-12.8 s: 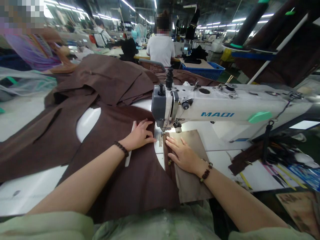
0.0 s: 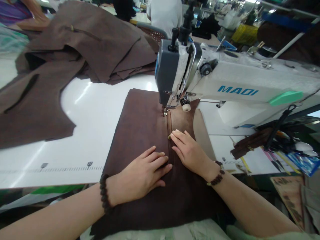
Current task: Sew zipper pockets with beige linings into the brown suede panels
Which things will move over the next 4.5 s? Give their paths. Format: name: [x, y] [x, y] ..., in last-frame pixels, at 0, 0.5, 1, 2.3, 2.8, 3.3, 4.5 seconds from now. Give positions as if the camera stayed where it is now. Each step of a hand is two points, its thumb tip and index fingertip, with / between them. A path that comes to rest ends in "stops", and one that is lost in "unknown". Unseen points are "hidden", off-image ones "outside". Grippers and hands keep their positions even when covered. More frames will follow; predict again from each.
brown suede panel: [158, 160] [157, 159] [158, 154] [160, 136] [160, 135] [160, 134] [161, 132]
beige pocket lining with zipper: [201, 130] [202, 131] [200, 126] [197, 114] stops
left hand: [166, 183]/[172, 168] [166, 181]/[172, 166] [167, 172]/[172, 159] [164, 142]/[169, 136] [164, 142]/[169, 136] [163, 143]/[168, 136] [166, 147]/[171, 137]
right hand: [175, 146]/[169, 136] [174, 146]/[169, 135] [173, 140]/[169, 130] [170, 115]/[169, 115] [168, 112]/[170, 115] [171, 120]/[169, 116] [171, 127]/[169, 118]

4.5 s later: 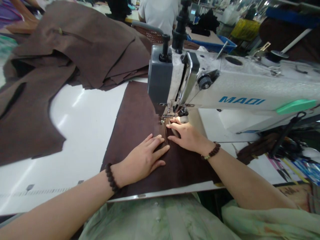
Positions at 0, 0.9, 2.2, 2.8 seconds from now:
brown suede panel: [158, 142] [157, 142] [158, 136] [158, 131]
left hand: [164, 160]/[169, 148] [167, 167]/[169, 148] [165, 163]/[168, 145] [164, 156]/[168, 138]
right hand: [169, 137]/[167, 126] [169, 138]/[167, 126] [169, 134]/[167, 124] [168, 129]/[166, 122]

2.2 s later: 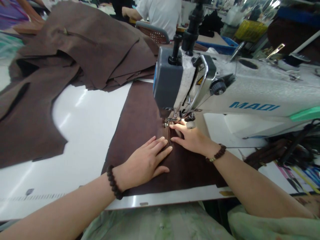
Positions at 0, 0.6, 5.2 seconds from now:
brown suede panel: [161, 140] [161, 135] [203, 132]
beige pocket lining with zipper: [201, 124] [201, 122] [195, 164]
left hand: [169, 169]/[172, 150] [168, 161]/[172, 143] [156, 124]/[160, 128]
right hand: [173, 137]/[170, 127] [172, 133]/[169, 125] [192, 187]/[185, 165]

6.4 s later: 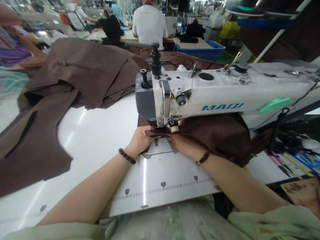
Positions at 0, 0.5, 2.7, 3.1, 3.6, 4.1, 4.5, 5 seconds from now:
brown suede panel: [200, 133] [193, 135] [188, 138] stops
left hand: [162, 134]/[161, 134] [159, 139]/[158, 141] [166, 147]/[159, 133] [166, 148]/[159, 134] [165, 147]/[158, 135] [165, 147]/[159, 136] [164, 145]/[158, 135] [164, 144]/[159, 133]

